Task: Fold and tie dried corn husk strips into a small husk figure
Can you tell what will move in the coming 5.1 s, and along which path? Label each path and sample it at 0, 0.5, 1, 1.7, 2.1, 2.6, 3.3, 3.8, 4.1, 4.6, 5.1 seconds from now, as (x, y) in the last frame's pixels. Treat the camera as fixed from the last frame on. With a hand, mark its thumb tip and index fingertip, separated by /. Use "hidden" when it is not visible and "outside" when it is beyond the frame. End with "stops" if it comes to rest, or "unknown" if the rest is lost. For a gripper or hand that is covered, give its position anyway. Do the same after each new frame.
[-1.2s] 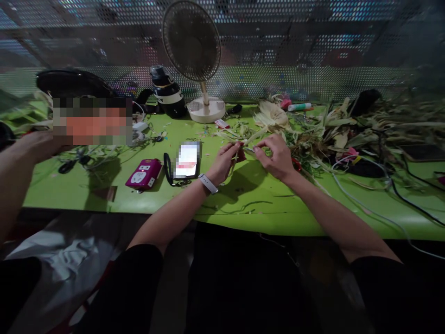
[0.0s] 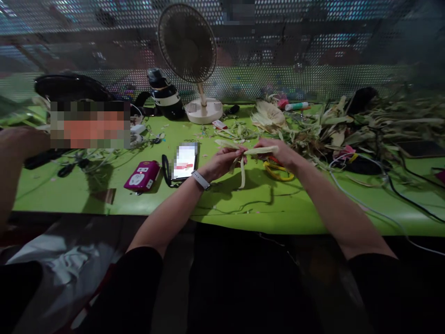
pale corn husk strip bundle: (245, 153) (242, 152) (246, 143) (250, 156) (248, 152) (233, 138) (244, 146) (247, 149) (246, 149) (243, 152) (248, 148)
left hand: (245, 152)/(245, 152) (244, 149)/(243, 151) (243, 140)/(243, 157) (253, 160)/(252, 155) (250, 152)/(246, 150) (235, 139)/(230, 137) (243, 153)/(244, 142) (247, 154)/(247, 149) (247, 151)/(243, 145) (248, 159)/(246, 156) (246, 155)/(246, 148)
right hand: (259, 138)/(256, 149) (245, 161)/(245, 161) (251, 146)/(252, 149) (245, 159)/(243, 160) (243, 156)/(243, 156) (239, 160)/(234, 161) (249, 149)/(249, 151) (248, 148)/(255, 153) (247, 147)/(252, 153) (246, 155)/(246, 155) (246, 148)/(251, 153)

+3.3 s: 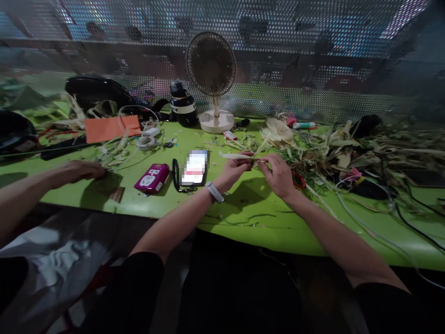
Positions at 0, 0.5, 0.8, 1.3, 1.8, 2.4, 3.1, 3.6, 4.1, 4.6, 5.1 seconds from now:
left hand: (253, 166)/(254, 155) (257, 167)/(257, 162) (257, 164)/(253, 158) (256, 171)/(255, 168) (255, 167)/(257, 161) (258, 163)/(254, 159) (258, 171)/(258, 165) (260, 168)/(258, 165) (253, 163)/(248, 160) (256, 166)/(250, 162) (257, 167)/(250, 164)

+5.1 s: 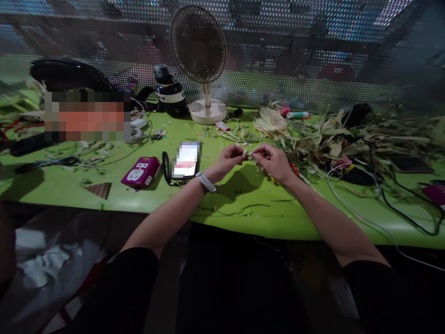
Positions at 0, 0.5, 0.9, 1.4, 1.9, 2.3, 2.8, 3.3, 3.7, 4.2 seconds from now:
left hand: (250, 158)/(243, 155) (250, 159)/(243, 155) (249, 161)/(244, 156) (248, 161)/(245, 154) (247, 157)/(241, 147) (247, 156)/(240, 139) (248, 154)/(239, 149) (249, 155)/(240, 150) stops

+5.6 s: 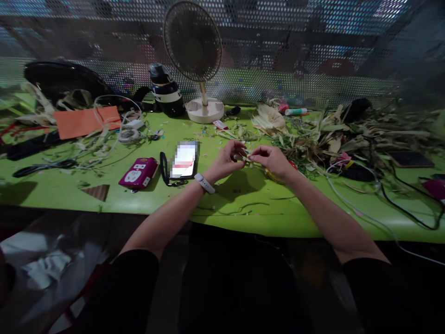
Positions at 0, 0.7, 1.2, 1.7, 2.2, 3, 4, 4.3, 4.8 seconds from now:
pale corn husk strip bundle: (246, 158) (251, 164) (248, 159) (247, 157) (247, 158) (247, 153) (247, 158) (250, 160) (242, 148)
left hand: (245, 165)/(244, 149) (254, 165)/(250, 164) (252, 160)/(250, 161) (252, 152)/(248, 157) (249, 158)/(251, 159) (246, 152)/(250, 153) (250, 158)/(249, 159) (252, 159)/(249, 162) (249, 155)/(245, 150)
right hand: (248, 158)/(251, 159) (246, 155)/(252, 154) (255, 140)/(255, 150) (248, 152)/(254, 154) (246, 153)/(253, 155) (251, 147)/(258, 158) (249, 149)/(257, 158) (255, 142)/(262, 152) (245, 155)/(252, 165)

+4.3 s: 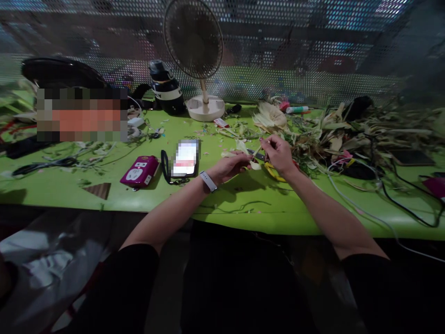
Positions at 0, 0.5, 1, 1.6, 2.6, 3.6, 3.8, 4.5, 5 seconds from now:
pale corn husk strip bundle: (251, 159) (244, 146) (242, 143) (246, 148) (243, 153) (251, 170) (251, 167) (242, 152) (249, 153)
left hand: (254, 158)/(250, 160) (250, 153)/(247, 148) (249, 149)/(244, 148) (249, 149)/(246, 150) (254, 156)/(244, 155) (260, 172)/(255, 176) (259, 168)/(256, 172) (239, 153)/(244, 154) (257, 159)/(253, 166)
right hand: (257, 140)/(264, 150) (246, 153)/(253, 164) (247, 159)/(255, 164) (257, 139)/(254, 143) (249, 154)/(253, 158) (247, 151)/(251, 155) (251, 146)/(254, 152) (254, 149)/(256, 152) (248, 152)/(248, 152)

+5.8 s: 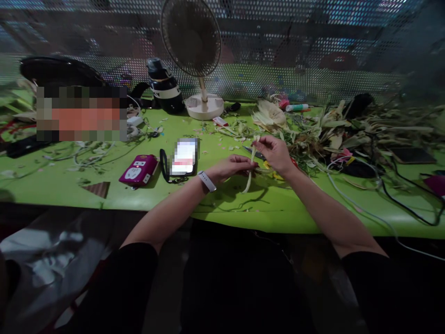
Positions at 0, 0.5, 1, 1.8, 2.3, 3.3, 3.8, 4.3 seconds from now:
pale corn husk strip bundle: (251, 164) (243, 148) (241, 146) (250, 157) (251, 158) (245, 144) stops
left hand: (257, 165)/(255, 168) (248, 148)/(248, 147) (250, 149)/(249, 145) (253, 153)/(253, 155) (255, 155)/(255, 157) (247, 149)/(248, 143) (249, 151)/(250, 144) (248, 148)/(246, 138)
right hand: (252, 142)/(256, 145) (245, 160)/(250, 166) (242, 163)/(249, 171) (254, 138)/(259, 146) (253, 138)/(260, 147) (243, 159)/(246, 163) stops

